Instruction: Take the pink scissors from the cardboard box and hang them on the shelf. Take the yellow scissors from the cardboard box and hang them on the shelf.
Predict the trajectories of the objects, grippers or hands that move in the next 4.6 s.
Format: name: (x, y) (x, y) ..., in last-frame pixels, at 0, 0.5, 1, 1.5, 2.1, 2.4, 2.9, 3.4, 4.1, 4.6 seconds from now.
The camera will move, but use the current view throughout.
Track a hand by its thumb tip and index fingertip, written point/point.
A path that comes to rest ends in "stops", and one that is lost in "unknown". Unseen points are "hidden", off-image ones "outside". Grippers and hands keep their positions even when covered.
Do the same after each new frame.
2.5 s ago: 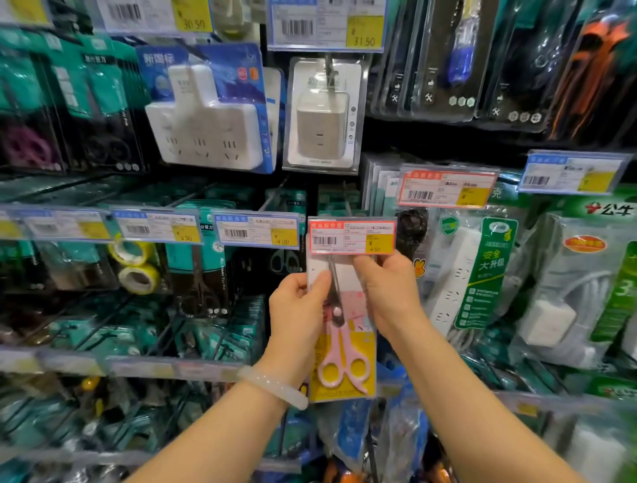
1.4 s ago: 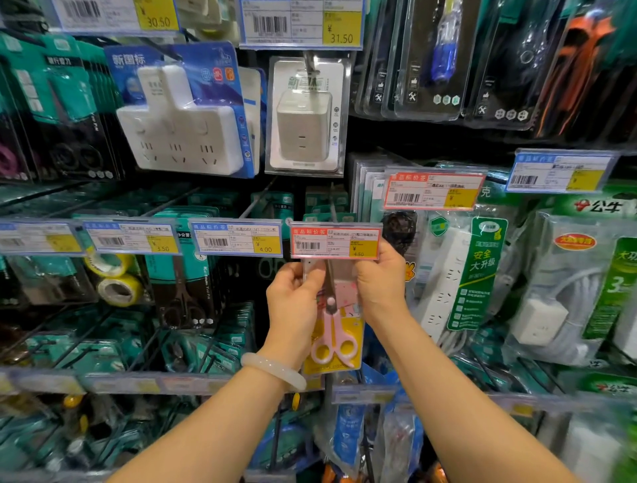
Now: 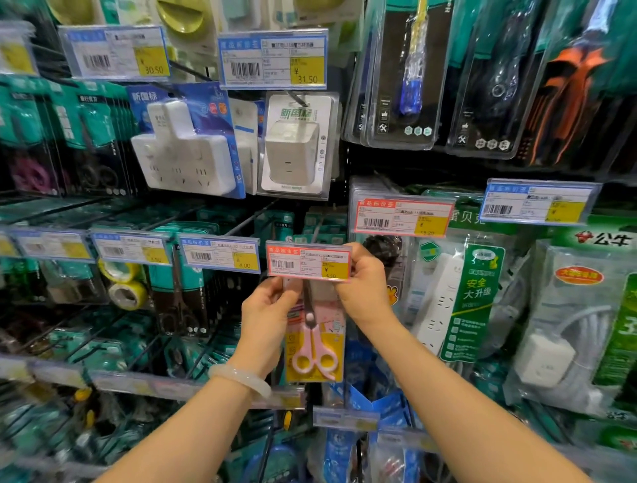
left hand: (297, 286)/(303, 274) (288, 285)/(294, 283) (297, 284)/(304, 278) (304, 273)/(307, 267) (357, 400)/(354, 338) outside outside outside outside outside
right hand: (317, 270)/(323, 258) (310, 267)/(313, 252) (320, 269)/(336, 251) (326, 298)/(319, 265) (356, 422)/(367, 381) outside outside outside outside outside

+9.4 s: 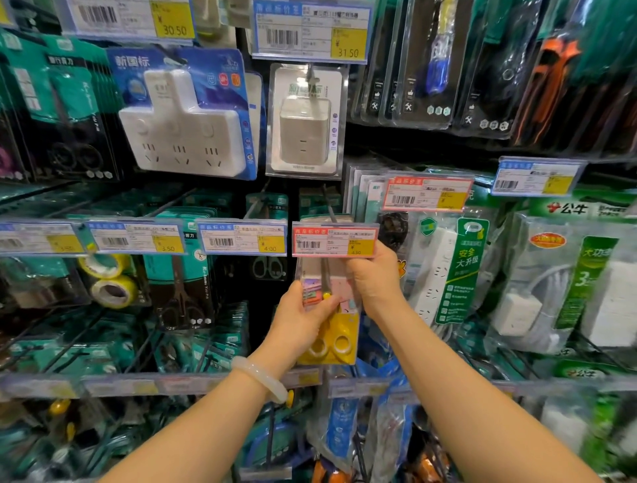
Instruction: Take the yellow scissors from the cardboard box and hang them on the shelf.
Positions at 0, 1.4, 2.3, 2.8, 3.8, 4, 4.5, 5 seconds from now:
yellow scissors pack: (326, 299) (335, 297) (340, 310) (340, 298) (339, 284) (339, 292) (342, 299) (341, 293)
red price tag holder: (334, 240) (333, 216) (340, 210) (342, 212) (341, 215) (341, 216) (337, 242) (337, 241)
left hand: (336, 290)/(327, 279) (338, 292)/(333, 284) (335, 247)/(333, 262) (334, 233)/(331, 248) (337, 235)/(311, 245) (336, 232)/(302, 237) (332, 250)/(326, 232) (337, 242)/(321, 226)
right hand: (337, 254)/(336, 234) (344, 218)/(363, 217) (342, 218)/(347, 224) (346, 216)/(349, 220) (345, 218)/(347, 220) (343, 220)/(347, 220) (350, 256)/(364, 232) (358, 277)/(369, 268)

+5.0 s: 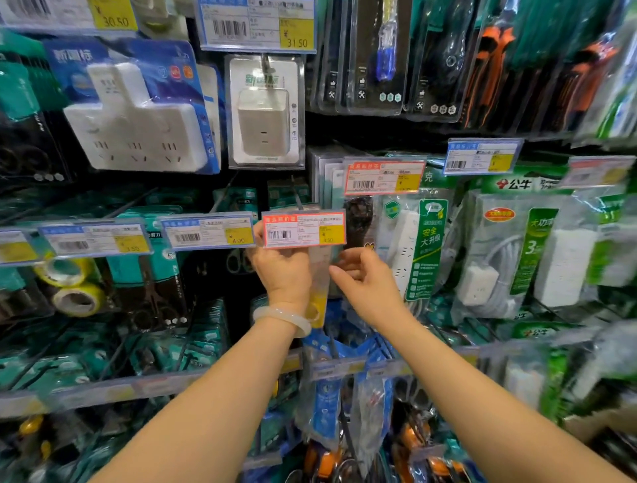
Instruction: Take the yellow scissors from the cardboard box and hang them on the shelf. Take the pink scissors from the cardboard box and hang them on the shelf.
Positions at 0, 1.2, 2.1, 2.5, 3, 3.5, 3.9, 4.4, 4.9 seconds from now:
yellow scissors pack: (313, 279) (304, 281) (303, 289) (303, 288) (302, 289) (303, 278) (301, 267) stops
left hand: (305, 230)/(288, 216) (290, 257)/(297, 234) (291, 241)/(293, 222) (296, 235)/(291, 223) (288, 242)/(283, 218) (286, 275)/(274, 237) (327, 343)/(315, 298) outside/(615, 438) outside
right hand: (329, 262)/(339, 253) (315, 260)/(314, 230) (312, 248)/(311, 218) (310, 247)/(309, 225) (303, 248)/(302, 228) (288, 274)/(295, 244) (340, 336)/(338, 308) outside outside

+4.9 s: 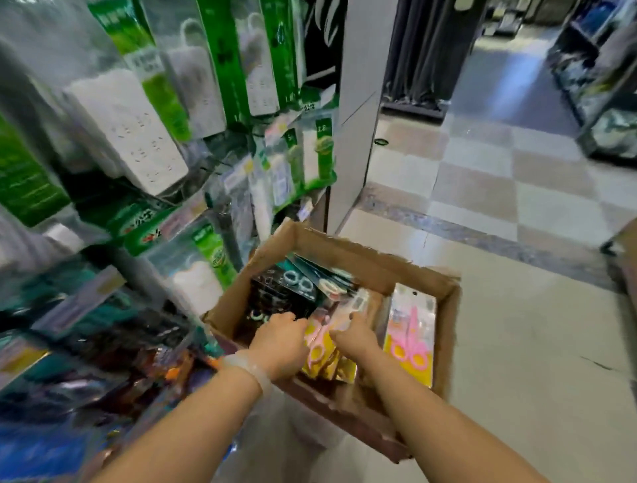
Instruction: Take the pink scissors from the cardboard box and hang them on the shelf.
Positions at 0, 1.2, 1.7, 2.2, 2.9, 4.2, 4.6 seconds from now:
pink scissors pack: (326, 334) (276, 267) (253, 278) (255, 281) outside hidden hidden
yellow scissors pack: hidden (326, 336) (336, 336) (349, 287) (44, 375) hidden hidden
left hand: (308, 343)/(304, 324) (279, 242)/(278, 242) (254, 250)/(256, 248) (256, 243)/(262, 244) outside unknown
right hand: (331, 331)/(351, 318) (330, 305)/(335, 311) (339, 319)/(356, 320) (360, 269)/(358, 263) (18, 335)/(15, 345) unknown

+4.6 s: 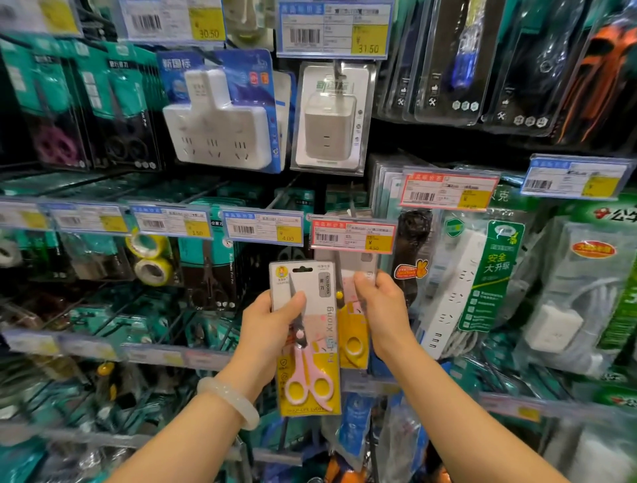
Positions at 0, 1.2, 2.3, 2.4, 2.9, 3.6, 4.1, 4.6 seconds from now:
pink scissors pack: (306, 337) (310, 344) (349, 309) (348, 301) stops
yellow scissors pack: (350, 304) (361, 314) hidden hidden hidden hidden hidden hidden
left hand: (301, 293)/(304, 288) (310, 299)/(312, 294) (350, 267)/(351, 262) (344, 255)/(348, 249) (338, 249)/(344, 250) (331, 269)/(335, 278) (327, 297)/(319, 292) (482, 460)/(508, 423)
right hand: (354, 272)/(350, 277) (364, 265)/(366, 285) (368, 261)/(361, 263) (366, 252)/(361, 241) (365, 247)/(360, 237) (358, 268)/(363, 252) (369, 323)/(374, 310) (518, 449)/(519, 435)

